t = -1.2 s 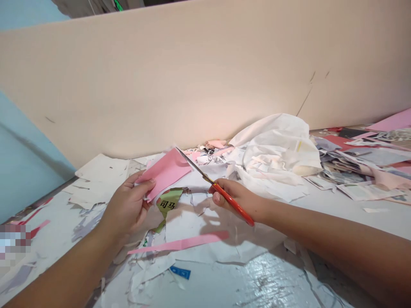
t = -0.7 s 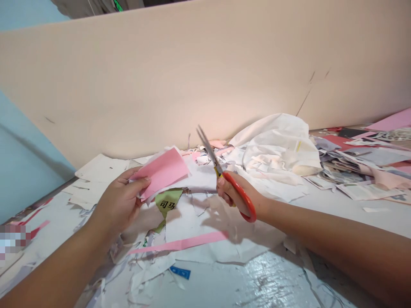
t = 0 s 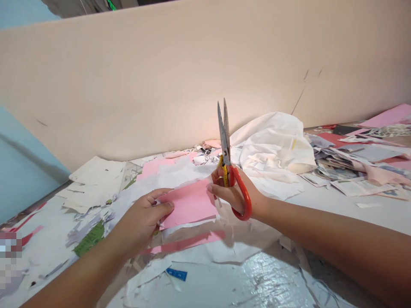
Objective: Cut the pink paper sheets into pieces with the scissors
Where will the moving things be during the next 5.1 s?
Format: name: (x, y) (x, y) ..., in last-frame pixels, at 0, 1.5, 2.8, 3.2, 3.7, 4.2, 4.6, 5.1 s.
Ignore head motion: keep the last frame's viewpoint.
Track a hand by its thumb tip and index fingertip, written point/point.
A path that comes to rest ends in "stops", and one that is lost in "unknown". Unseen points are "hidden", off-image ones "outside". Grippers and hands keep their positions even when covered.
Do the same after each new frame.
scissors with red and yellow handles: (228, 166) (213, 181) (211, 193) (209, 195) (208, 198) (241, 225) (255, 233) (257, 239)
pink paper piece with white backing: (188, 204) (187, 233) (143, 198) (152, 202) (151, 199) (184, 224) (196, 233) (192, 242)
left hand: (173, 203)/(174, 197) (186, 224)/(185, 228) (139, 190)/(148, 185) (148, 196)/(154, 194) (151, 193)/(159, 183) (184, 217)/(189, 209) (193, 222)/(200, 210) (191, 221)/(198, 209)
right hand: (211, 187)/(219, 181) (210, 204)/(209, 195) (212, 205)/(225, 209) (208, 196)/(218, 215) (210, 186)/(218, 223) (246, 215)/(246, 254) (258, 225)/(256, 260) (257, 242)/(256, 262)

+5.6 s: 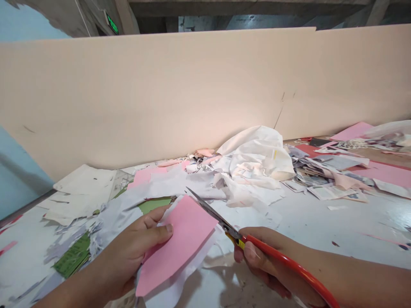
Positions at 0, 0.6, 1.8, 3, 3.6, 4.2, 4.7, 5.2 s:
scissors with red and yellow handles: (239, 239) (239, 241) (238, 242) (223, 204) (215, 186) (217, 190) (220, 188) (222, 186)
pink paper piece with white backing: (178, 245) (180, 250) (182, 250) (194, 270) (194, 219) (192, 218) stops
left hand: (179, 225)/(184, 209) (179, 226)/(184, 204) (181, 226)/(183, 205) (192, 243)/(201, 227) (178, 211)/(174, 216) (184, 223)/(179, 208) (186, 221)/(178, 210) (182, 219)/(175, 211)
right hand: (242, 241)/(242, 265) (234, 261)/(239, 265) (236, 261)/(247, 269) (211, 242)/(219, 225) (205, 207)/(215, 198) (204, 207)/(214, 201) (208, 203)/(216, 200) (207, 201)/(217, 197)

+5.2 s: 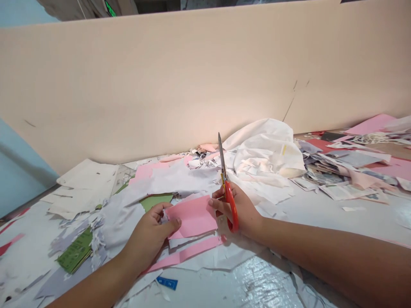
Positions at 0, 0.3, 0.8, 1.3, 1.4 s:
left hand: (183, 218)/(177, 209) (181, 216)/(176, 209) (178, 223)/(183, 218) (183, 218)/(184, 210) (182, 216)/(183, 206)

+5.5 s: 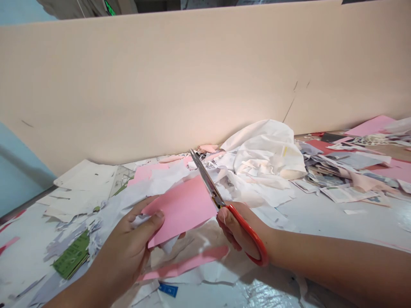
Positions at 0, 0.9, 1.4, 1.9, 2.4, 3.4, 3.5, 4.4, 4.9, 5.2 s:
scissors with red and yellow handles: (222, 205) (222, 192) (221, 193) (220, 194) (220, 194) (226, 190) stops
pink paper piece with white backing: hidden (196, 244) (195, 235) (195, 237) (193, 236) (192, 221) stops
right hand: (219, 208)/(230, 229) (213, 222)/(220, 220) (214, 220)/(218, 210) (212, 221)/(216, 210) (211, 220)/(216, 210) (212, 213)/(216, 203) (212, 213)/(216, 202) (209, 210)/(218, 207) (212, 214)/(223, 213) (213, 217)/(223, 215)

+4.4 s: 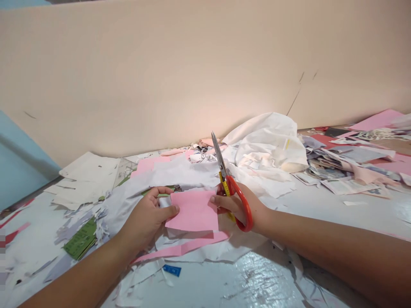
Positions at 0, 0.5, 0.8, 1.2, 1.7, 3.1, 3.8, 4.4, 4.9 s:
pink paper piece with white backing: (193, 210) (195, 211) (195, 212) (196, 209) (197, 201) (194, 208) stops
left hand: (181, 205)/(172, 192) (182, 207)/(173, 193) (181, 209)/(174, 191) (176, 198)/(179, 197) (177, 205)/(175, 202) (184, 207)/(178, 204) (184, 207)/(179, 201) (183, 205)/(177, 201) (166, 193)/(162, 187)
right hand: (211, 199)/(219, 196) (214, 203)/(225, 201) (215, 205)/(224, 203) (216, 202)/(226, 200) (216, 198)/(230, 200) (215, 200)/(226, 195) (215, 199)/(223, 193) stops

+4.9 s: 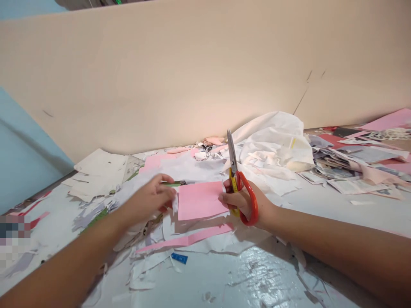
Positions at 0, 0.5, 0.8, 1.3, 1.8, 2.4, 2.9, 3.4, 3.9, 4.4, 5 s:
scissors with red and yellow handles: (236, 177) (234, 178) (234, 178) (218, 180) (225, 169) (233, 172) (230, 176) (237, 168) (242, 166) (242, 173) (251, 169)
pink paper piece with white backing: (202, 200) (201, 203) (201, 204) (194, 233) (201, 216) (208, 216) (206, 224) (210, 201) (203, 190) (213, 182) (220, 190)
left hand: (174, 186)/(169, 181) (91, 173)/(90, 179) (154, 174)/(154, 173) (189, 205)/(195, 181) (198, 195)/(188, 197) (215, 196)/(206, 202) (211, 199)/(202, 207) (200, 200)/(198, 197) (198, 190)/(194, 191) (204, 185)/(202, 185) (214, 191)/(210, 188)
right hand: (222, 196)/(227, 188) (222, 198)/(225, 191) (221, 198)/(226, 191) (220, 210)/(217, 198) (225, 198)/(222, 187) (223, 195)/(226, 184) (223, 202)/(224, 191) (225, 189)/(229, 179) (233, 169)/(234, 180) (223, 178)/(227, 182) (229, 175)/(235, 177)

